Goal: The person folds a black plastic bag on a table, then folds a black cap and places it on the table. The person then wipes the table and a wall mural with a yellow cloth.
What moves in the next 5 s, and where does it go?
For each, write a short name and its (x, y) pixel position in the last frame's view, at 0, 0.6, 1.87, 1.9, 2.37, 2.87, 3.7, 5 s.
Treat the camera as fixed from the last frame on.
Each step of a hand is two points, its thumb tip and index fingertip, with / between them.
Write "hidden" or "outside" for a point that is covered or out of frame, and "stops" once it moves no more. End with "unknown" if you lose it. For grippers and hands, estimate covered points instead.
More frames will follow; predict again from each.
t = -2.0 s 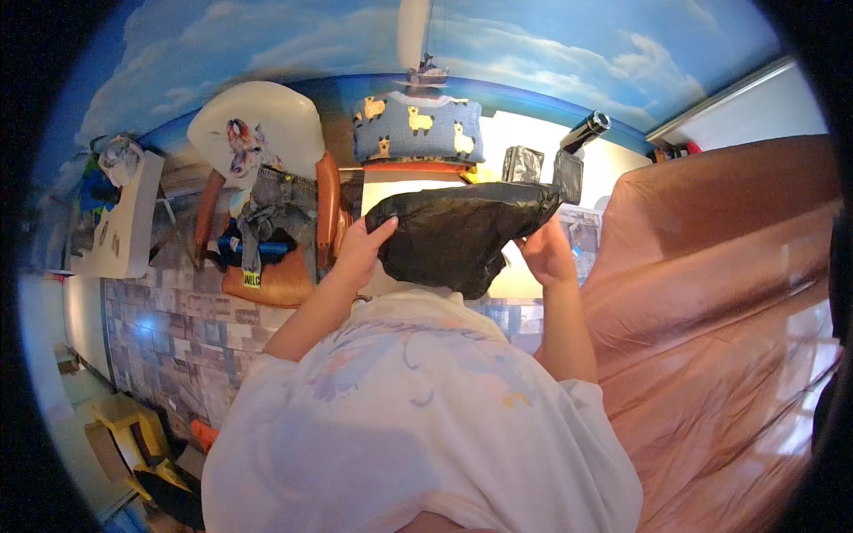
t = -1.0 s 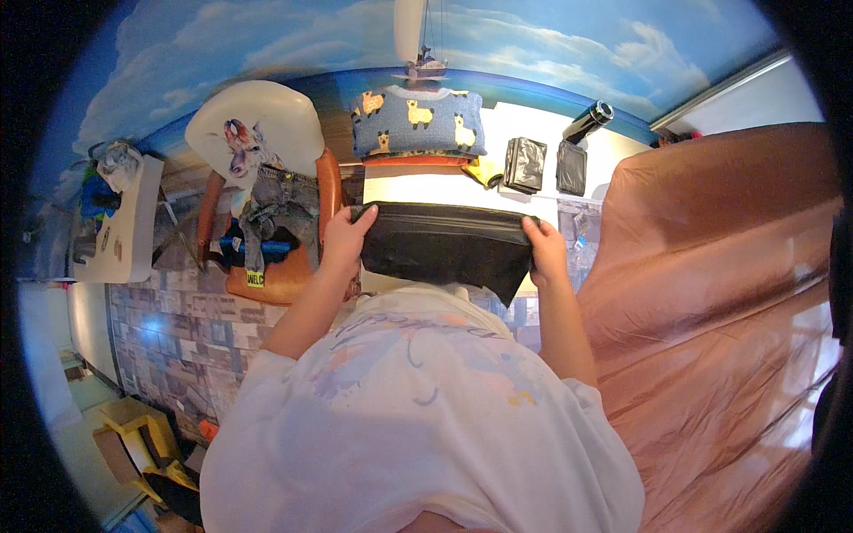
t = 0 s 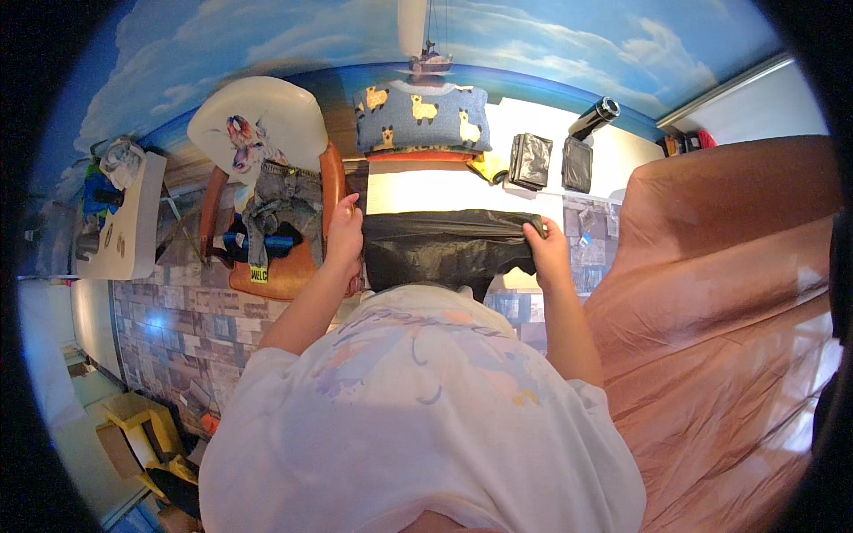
black plastic bag: (446, 247) (462, 254) (422, 231) (425, 230) (459, 225) (474, 226) (455, 239) (456, 243)
left hand: (359, 208)/(356, 194) (376, 208)/(377, 205) (420, 220)/(404, 176) (420, 222)/(406, 182) (384, 244)/(379, 236) (387, 190)/(381, 188) (384, 296)/(388, 289) (426, 266)/(428, 240)
right hand: (523, 226)/(531, 215) (532, 216)/(545, 198) (482, 212)/(475, 192) (487, 212)/(479, 191) (562, 202)/(560, 198) (576, 232)/(574, 231) (572, 266)/(565, 279) (497, 250)/(504, 231)

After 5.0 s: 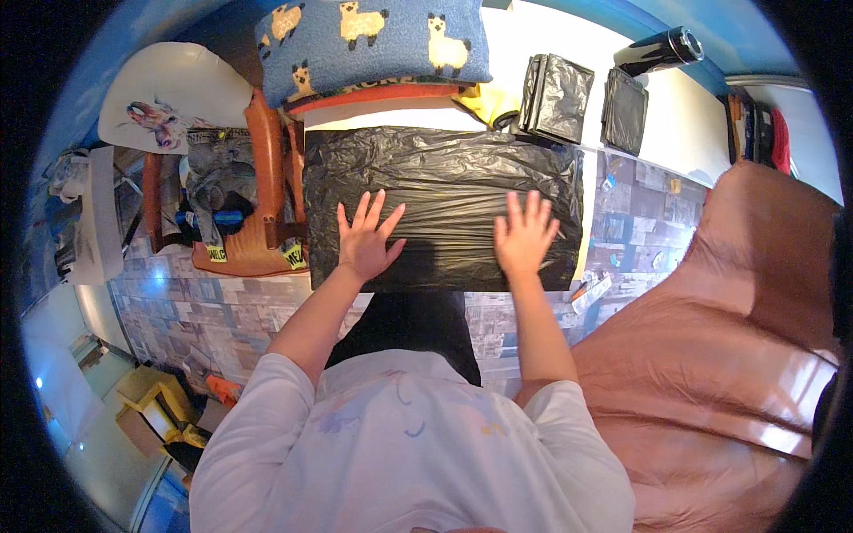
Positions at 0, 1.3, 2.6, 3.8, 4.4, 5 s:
black plastic bag: (443, 208) (441, 219) (438, 207) (418, 202) (422, 198) (428, 208)
left hand: (401, 241)/(402, 206) (417, 201)/(411, 164) (388, 253)/(386, 218) (306, 264)/(311, 265) (432, 287)/(435, 285) (398, 287)/(398, 288)
right hand: (500, 218)/(512, 193) (438, 178)/(447, 146) (460, 229)/(465, 199) (436, 243)/(441, 214) (466, 157)/(470, 129) (504, 196)/(511, 186)

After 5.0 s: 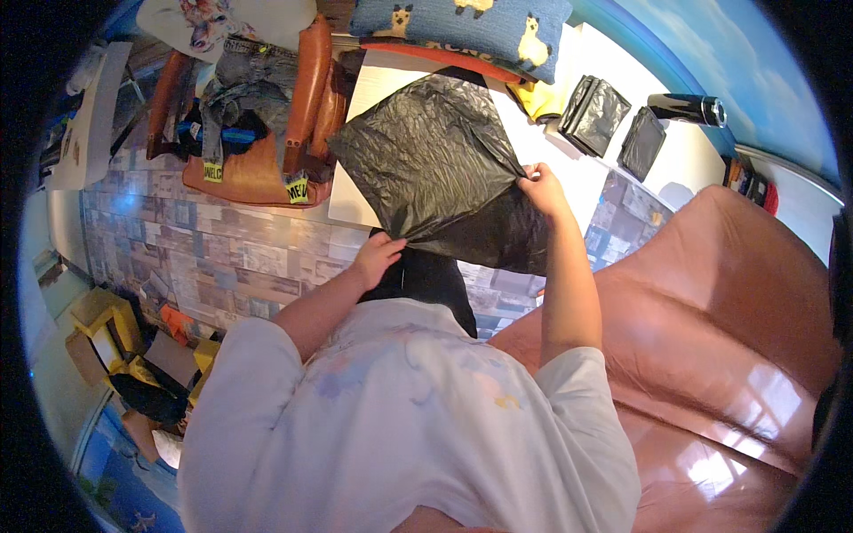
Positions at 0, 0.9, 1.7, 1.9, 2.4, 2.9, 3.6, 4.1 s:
black plastic bag: (446, 173) (463, 193) (544, 201) (546, 196) (531, 189) (523, 186) (543, 257) (524, 220)
left hand: (400, 240)/(398, 242) (345, 131)/(336, 117) (411, 160)/(404, 136) (406, 141)/(401, 118) (380, 74)/(389, 60) (361, 65)/(361, 51) (541, 230)/(551, 205) (490, 145)/(495, 119)
right hand: (517, 181)/(526, 174) (567, 220)/(569, 196) (638, 218)/(642, 200) (634, 225)/(639, 205) (625, 238)/(628, 227) (647, 246)/(652, 246) (576, 272)/(594, 247) (587, 245)/(599, 234)

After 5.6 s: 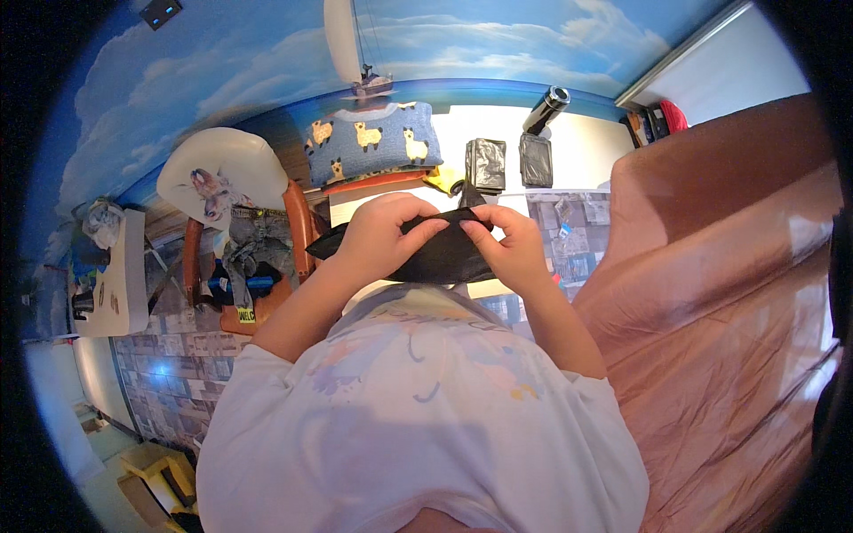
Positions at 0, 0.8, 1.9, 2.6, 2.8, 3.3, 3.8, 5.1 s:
black plastic bag: (437, 253) (409, 243) (408, 211) (422, 190) (421, 204) (403, 244) (410, 277) (409, 260)
left hand: (441, 229)/(433, 217) (389, 200)/(389, 191) (297, 164)/(304, 163) (300, 179)/(301, 179) (306, 192)/(305, 191) (320, 216)/(325, 225) (350, 233)/(350, 242) (398, 270)/(402, 243)
right hand: (462, 228)/(464, 216) (453, 261)/(462, 251) (517, 216)/(517, 213) (545, 189)/(537, 183) (548, 194)/(542, 186) (506, 216)/(505, 213) (477, 232)/(478, 232) (405, 254)/(409, 232)

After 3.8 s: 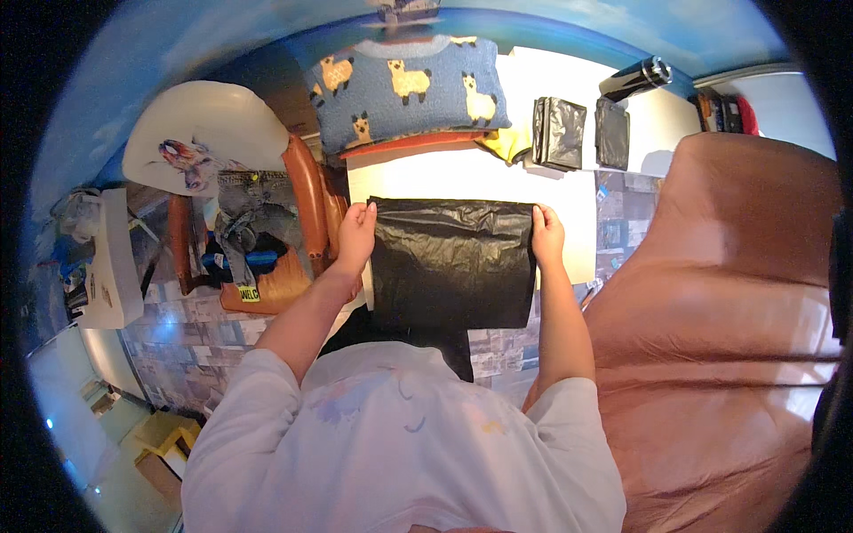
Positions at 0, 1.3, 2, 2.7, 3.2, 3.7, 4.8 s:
black plastic bag: (452, 261) (449, 238) (450, 236) (451, 230) stops
left hand: (374, 204)/(375, 214) (435, 249)/(442, 216) (438, 240)/(437, 205) (438, 272)/(440, 236) (436, 271)/(442, 232) (438, 271)/(445, 232) (396, 316)/(407, 286)
right hand: (534, 208)/(532, 205) (444, 229)/(450, 202) (461, 222)/(470, 196) (443, 259)/(452, 228) (498, 280)/(522, 260) (465, 279)/(486, 253) (452, 258)/(469, 231)

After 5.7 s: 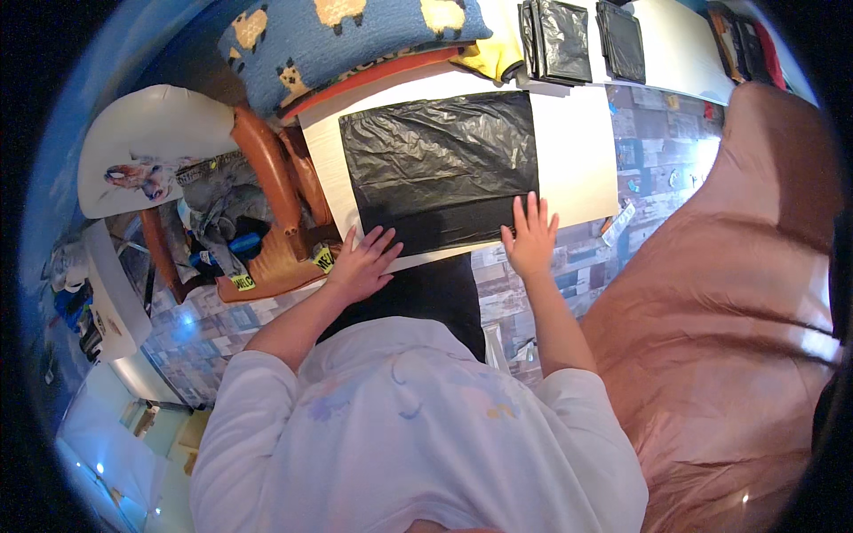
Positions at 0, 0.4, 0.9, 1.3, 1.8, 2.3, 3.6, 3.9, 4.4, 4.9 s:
black plastic bag: (443, 171) (443, 171) (443, 171) (443, 171) (443, 171) (443, 171) (449, 175) (460, 177) (450, 184) (441, 187)
left hand: (391, 279)/(399, 245) (421, 234)/(420, 195) (422, 232)/(418, 191) (422, 234)/(417, 194) (425, 231)/(418, 191) (417, 174)/(397, 133) (427, 195)/(400, 157) (411, 198)/(395, 158) (393, 180)/(389, 137) (407, 270)/(426, 249)
right hand: (501, 227)/(516, 196) (425, 233)/(421, 199) (478, 199)/(493, 164) (451, 189)/(445, 155) (453, 169)/(449, 136) (456, 169)/(453, 134) (475, 205)/(480, 168) (446, 274)/(435, 241) (505, 239)/(481, 218) (495, 251)/(478, 229)

